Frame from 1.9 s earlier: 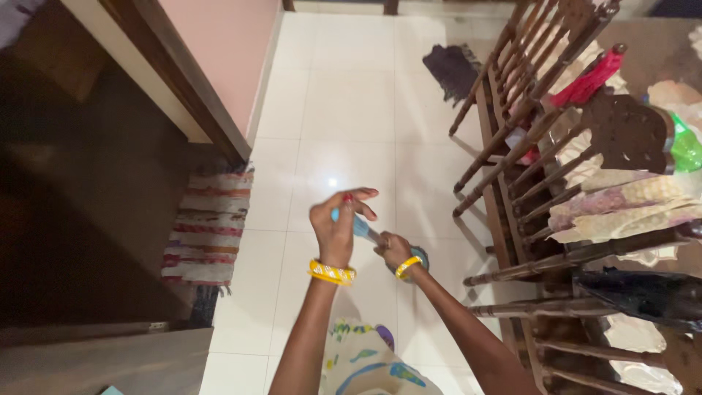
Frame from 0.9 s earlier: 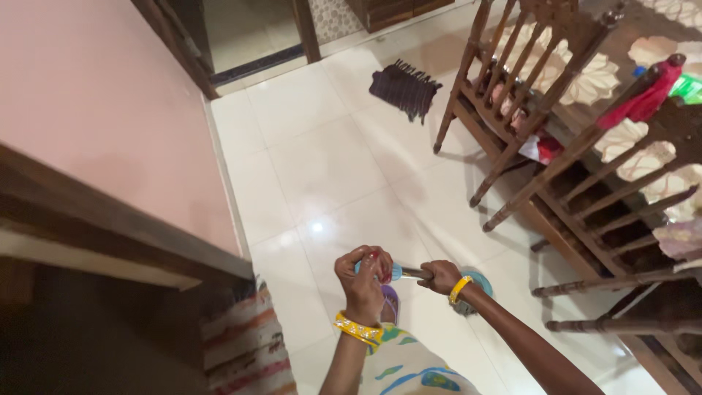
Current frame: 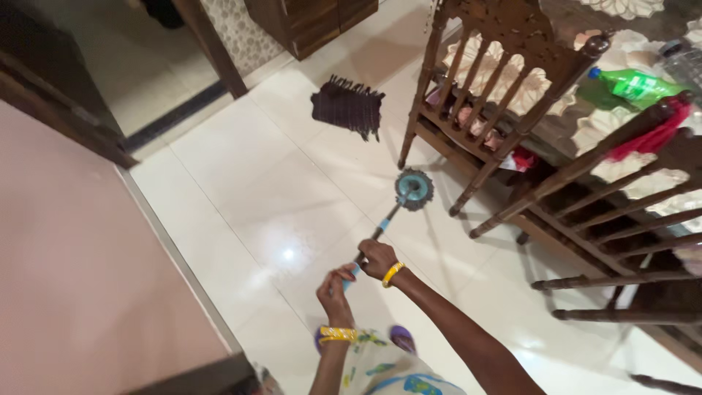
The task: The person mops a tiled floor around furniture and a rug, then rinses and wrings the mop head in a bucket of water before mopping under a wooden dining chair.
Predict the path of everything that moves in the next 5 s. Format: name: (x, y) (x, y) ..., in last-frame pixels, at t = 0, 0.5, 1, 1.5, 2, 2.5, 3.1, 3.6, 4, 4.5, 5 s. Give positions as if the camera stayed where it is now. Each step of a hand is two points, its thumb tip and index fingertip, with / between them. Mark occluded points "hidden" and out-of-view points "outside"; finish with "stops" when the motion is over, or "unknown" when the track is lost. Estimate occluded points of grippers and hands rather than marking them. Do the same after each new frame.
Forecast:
spin mop with steel and blue handle: (384, 225) (374, 186) (384, 168) (388, 151) (397, 143) (409, 156) (408, 173) (409, 183) (409, 189) (438, 160) (423, 192)
left hand: (338, 272)/(350, 279) (339, 224)/(347, 226) (340, 193)/(348, 201) (352, 176)/(360, 183) (359, 181)/(364, 174) (367, 203)/(372, 194) (368, 221)/(369, 217) (375, 215)/(376, 213) (363, 236)/(370, 218) (361, 240)/(370, 225) (358, 236)/(371, 226)
right hand: (363, 264)/(363, 254) (354, 225)/(358, 215) (352, 202)/(362, 198) (361, 188)/(367, 176) (372, 180)/(375, 166) (381, 199)/(386, 183) (385, 210)/(390, 201) (385, 220)/(379, 221) (380, 229)/(377, 231) (421, 193)/(416, 197) (389, 236)/(389, 238)

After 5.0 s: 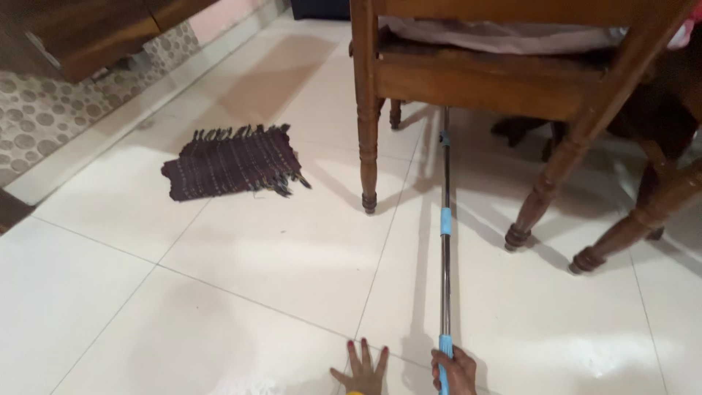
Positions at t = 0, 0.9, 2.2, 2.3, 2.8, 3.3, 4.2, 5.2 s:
spin mop with steel and blue handle: (445, 222) (441, 239) (476, 174) (462, 194) (462, 175) (434, 243) (431, 220) (428, 180)
left hand: (372, 387)/(384, 346) (378, 384)/(384, 350) (383, 381)/(382, 343) (377, 386)/(383, 339) outside/(383, 341) outside/(379, 340) outside/(379, 343) (383, 359)/(373, 344)
right hand: (434, 348)/(435, 350) (402, 360)/(410, 356) (441, 257)/(437, 266) (417, 294)/(414, 306) (441, 260)/(442, 271) (411, 374)/(410, 383) (437, 345)/(440, 355) (422, 272)/(420, 292)

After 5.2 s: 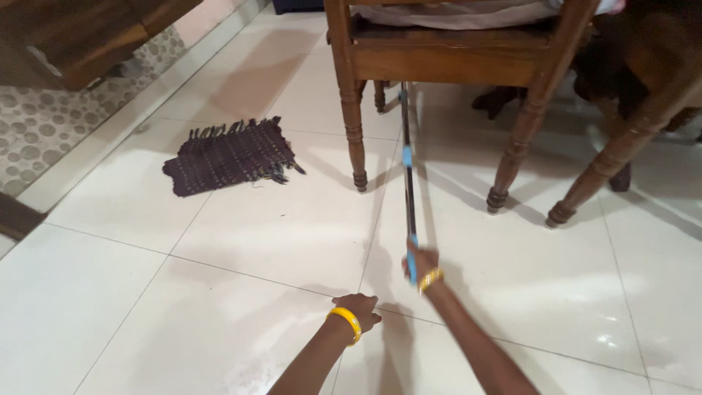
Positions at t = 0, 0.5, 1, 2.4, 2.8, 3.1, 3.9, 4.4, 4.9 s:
spin mop with steel and blue handle: (407, 158) (389, 226) (404, 169) (409, 188) (411, 226) (425, 195) (394, 216) (374, 271) (351, 295)
left hand: (379, 318)/(369, 307) (380, 306)/(366, 291) (362, 315)/(353, 306) (390, 291)/(398, 302) (390, 354)/(394, 362) (412, 314)/(417, 327) (383, 279)/(387, 297) (356, 334)/(368, 351) (338, 340)/(350, 354)
right hand: (408, 241)/(408, 259) (370, 350)/(366, 365) (393, 259)/(393, 263) (394, 291)/(389, 302) (394, 254)/(395, 260) (412, 223)/(414, 230) (381, 245)/(382, 258) (357, 300)/(359, 318) (338, 330)/(335, 348)

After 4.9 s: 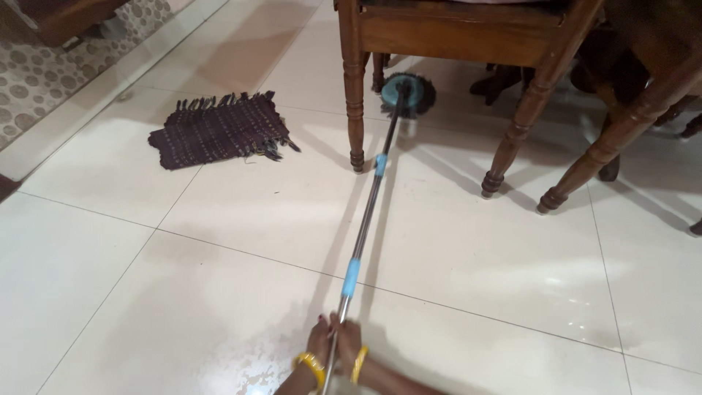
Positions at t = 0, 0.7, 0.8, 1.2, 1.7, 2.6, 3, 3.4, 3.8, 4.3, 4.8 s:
spin mop with steel and blue handle: (351, 276) (346, 309) (338, 330) (342, 317) (324, 368) (328, 319) (365, 280) (346, 337) (339, 340) (298, 373) (289, 331)
left hand: (336, 321)/(348, 334) (338, 328)/(344, 334) (332, 342)/(338, 348) (341, 332)/(341, 345) (330, 369)/(323, 377) (329, 335)/(318, 333) (357, 298)/(349, 292) (347, 354)/(335, 353) (337, 356)/(331, 364) (304, 318)/(298, 331) (290, 349)/(281, 332)
right hand: (336, 311)/(333, 328) (358, 257)/(345, 276) (351, 273)/(339, 294) (348, 266)/(339, 286) (325, 322)/(325, 325) (349, 284)/(350, 286) (379, 249)/(381, 253) (381, 269)/(369, 286) (365, 270)/(367, 277) (315, 283)/(320, 299) (315, 254)/(318, 259)

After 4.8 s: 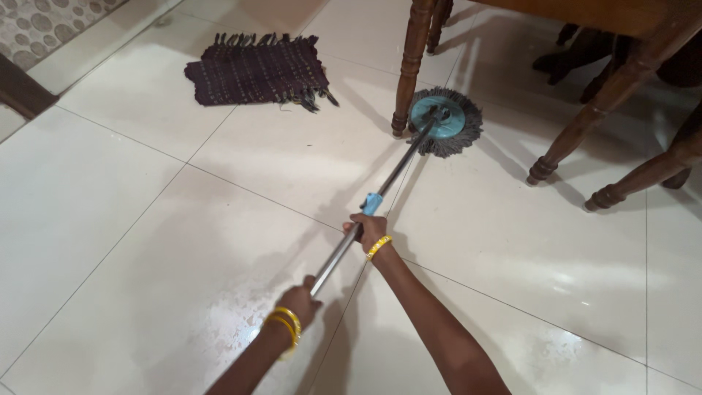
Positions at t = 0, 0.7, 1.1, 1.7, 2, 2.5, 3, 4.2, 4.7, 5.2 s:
spin mop with steel and blue handle: (318, 285) (252, 293) (310, 297) (439, 327) (477, 344) (494, 348) (607, 319) (527, 295) (459, 291) outside
left hand: (317, 302)/(310, 285) (238, 300)/(244, 294) (298, 300)/(301, 295) (440, 344)/(431, 333) (480, 357)/(468, 349) (495, 360)/(484, 355) (635, 332)/(614, 334) (497, 318)/(514, 278) (528, 324)/(497, 281) outside
right hand: (352, 215)/(354, 221) (322, 264)/(323, 267) (379, 269)/(379, 272) (502, 285)/(503, 289) (532, 290)/(527, 295) (551, 290)/(544, 302) (648, 258)/(640, 261) (553, 298)/(557, 273) (555, 262)/(559, 256) outside

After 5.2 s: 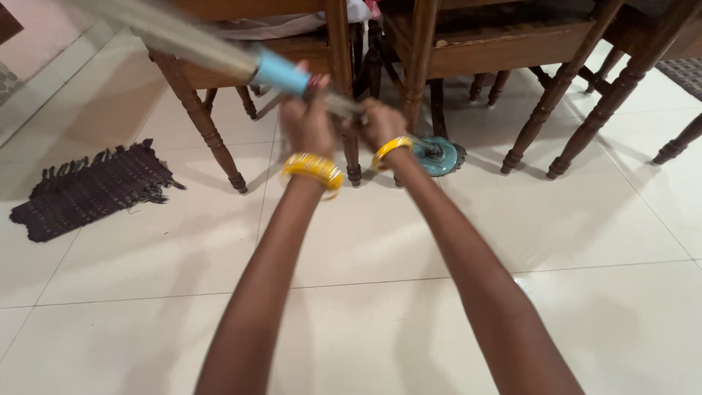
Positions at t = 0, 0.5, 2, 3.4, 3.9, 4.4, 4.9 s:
spin mop with steel and blue handle: (287, 77) (551, 52) (512, 300) (500, 288) (485, 299) (441, 217) (456, 239)
left hand: (325, 83)/(309, 68) (526, 107)/(496, 64) (471, 230)/(479, 233) (482, 242)/(490, 254) (454, 247)/(465, 257) (416, 295)/(405, 269) (424, 291)/(413, 266)
right hand: (352, 125)/(363, 116) (508, 67)/(519, 66) (473, 255)/(476, 250) (455, 320)/(462, 309) (504, 335)/(501, 340) (451, 241)/(451, 261) (495, 336)/(491, 352)

